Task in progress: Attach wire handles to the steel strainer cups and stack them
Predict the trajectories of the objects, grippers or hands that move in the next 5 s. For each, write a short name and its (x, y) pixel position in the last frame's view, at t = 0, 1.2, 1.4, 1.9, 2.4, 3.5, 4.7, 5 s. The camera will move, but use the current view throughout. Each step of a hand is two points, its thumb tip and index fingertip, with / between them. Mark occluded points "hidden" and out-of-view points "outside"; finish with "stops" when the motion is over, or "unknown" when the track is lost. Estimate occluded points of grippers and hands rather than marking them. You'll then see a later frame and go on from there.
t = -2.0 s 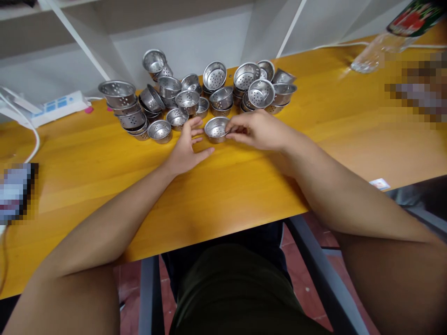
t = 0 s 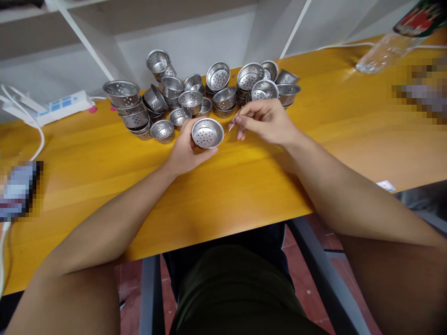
perforated steel strainer cup: (207, 134) (214, 142) (214, 142) (213, 145) (209, 144) (209, 143) (206, 138) (205, 138)
curved wire handle: (233, 122) (223, 130) (220, 132) (217, 138) (216, 144) (214, 144) (208, 140) (208, 139)
left hand: (218, 153)/(206, 119) (223, 163)/(214, 133) (222, 161)/(216, 132) (230, 159)/(216, 142) (227, 162)/(214, 144) (226, 160)/(212, 142) (223, 151)/(211, 130) (223, 150)/(211, 131)
right hand: (229, 120)/(234, 126) (211, 133)/(219, 134) (211, 139)/(216, 133) (210, 140)/(215, 141) (218, 150)/(221, 145) (214, 150)/(219, 145) (217, 157)/(213, 136) (218, 158)/(213, 143)

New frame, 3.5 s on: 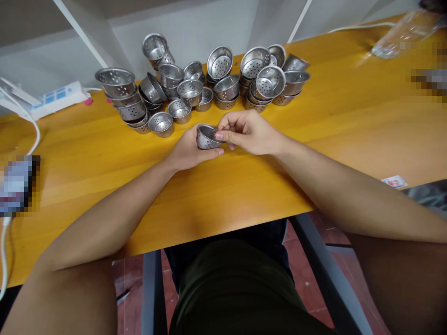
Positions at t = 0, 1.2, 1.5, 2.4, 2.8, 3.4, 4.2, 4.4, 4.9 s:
perforated steel strainer cup: (209, 137) (206, 131) (205, 131) (131, 111) (103, 103) hidden hidden hidden hidden
perforated steel strainer cup: (116, 82) (116, 82) (116, 82) (116, 82) (116, 82) (116, 82) (121, 80) (122, 80) (107, 77)
perforated steel strainer cup: (124, 99) (124, 99) (124, 99) (124, 99) (124, 99) (124, 99) (125, 99) (125, 100) (112, 98)
left hand: (227, 154)/(213, 135) (224, 145)/(211, 122) (224, 144)/(211, 123) unknown
right hand: (214, 144)/(219, 139) (218, 151)/(213, 129) (219, 153)/(213, 136) (225, 127)/(221, 103) (225, 122)/(224, 115) (226, 120)/(227, 119) (227, 118)/(228, 121) stops

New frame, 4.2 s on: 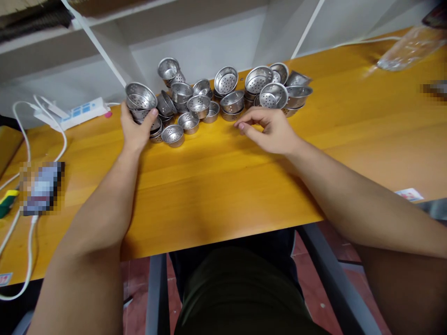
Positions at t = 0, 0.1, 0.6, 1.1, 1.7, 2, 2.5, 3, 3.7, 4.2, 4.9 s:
perforated steel strainer cup: hidden hidden hidden hidden (110, 105) (183, 132) (199, 142) (199, 142) (187, 132) (192, 136) (192, 138)
perforated steel strainer cup: (141, 98) (142, 97) (130, 96) (115, 90) (97, 83) (198, 120) (234, 127) (226, 131) (240, 118) (241, 118) (236, 129)
perforated steel strainer cup: (143, 114) (143, 114) (133, 113) (120, 106) (105, 98) (189, 126) (216, 140) (208, 137) (194, 124) (201, 128) (200, 125)
left hand: (160, 111)/(139, 103) (161, 110)/(136, 102) (152, 111)/(117, 90) unknown
right hand: (234, 130)/(235, 131) (235, 129)/(234, 132) (236, 128)/(235, 132) (234, 130)/(235, 132) (235, 129)/(236, 132) (230, 145)/(223, 117) (222, 153)/(218, 113) (218, 155)/(216, 112) (230, 136)/(232, 104) (232, 135)/(233, 106) (227, 149)/(227, 118)

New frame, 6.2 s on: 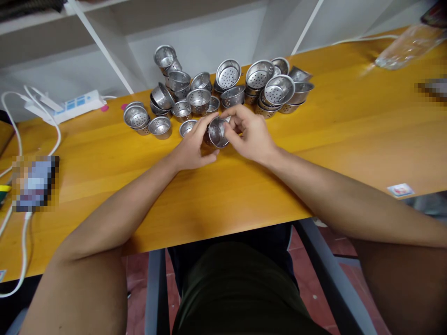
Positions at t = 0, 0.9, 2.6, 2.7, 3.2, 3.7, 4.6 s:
perforated steel strainer cup: (188, 128) (188, 128) (188, 128) (188, 128) (196, 133) (225, 145) (219, 137)
perforated steel strainer cup: (219, 133) (209, 128) hidden (108, 123) stops
curved wire handle: (226, 122) (246, 103) hidden hidden hidden (295, 129) (295, 129)
left hand: (224, 157)/(221, 114) (216, 148)/(206, 108) unknown
right hand: (217, 128)/(213, 118) (241, 100)/(244, 98) (244, 131)/(250, 130) (244, 130)/(250, 130) (239, 130)/(244, 132) (218, 147)/(223, 137) (221, 134)/(225, 133)

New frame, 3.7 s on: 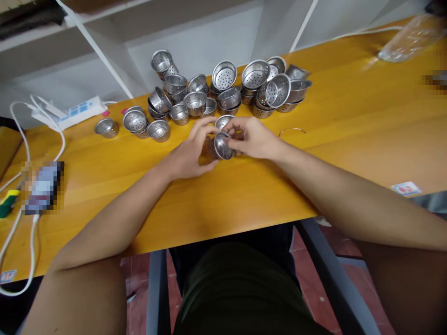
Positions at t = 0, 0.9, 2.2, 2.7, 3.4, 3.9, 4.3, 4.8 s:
perforated steel strainer cup: (222, 146) (216, 139) (89, 116) (98, 124) stops
perforated steel strainer cup: (224, 122) (224, 122) (224, 122) (224, 122) (224, 122) (213, 126) (214, 136) (218, 138)
left hand: (218, 163)/(220, 138) (226, 156)/(217, 128) (110, 109)/(74, 108) (123, 130)/(93, 121) unknown
right hand: (216, 149)/(221, 139) (218, 135)/(223, 134) (261, 132)/(259, 139) (254, 136)/(252, 135) (237, 134)/(231, 126) (220, 146)/(213, 145) (216, 137)/(215, 126) (218, 138)/(216, 127)

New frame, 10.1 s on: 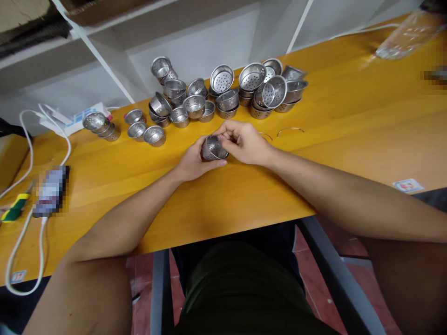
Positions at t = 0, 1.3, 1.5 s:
curved wire handle: (217, 144) (223, 132) (238, 132)
right hand: (209, 143)/(215, 141) (214, 128)/(214, 126) (226, 125)/(225, 120)

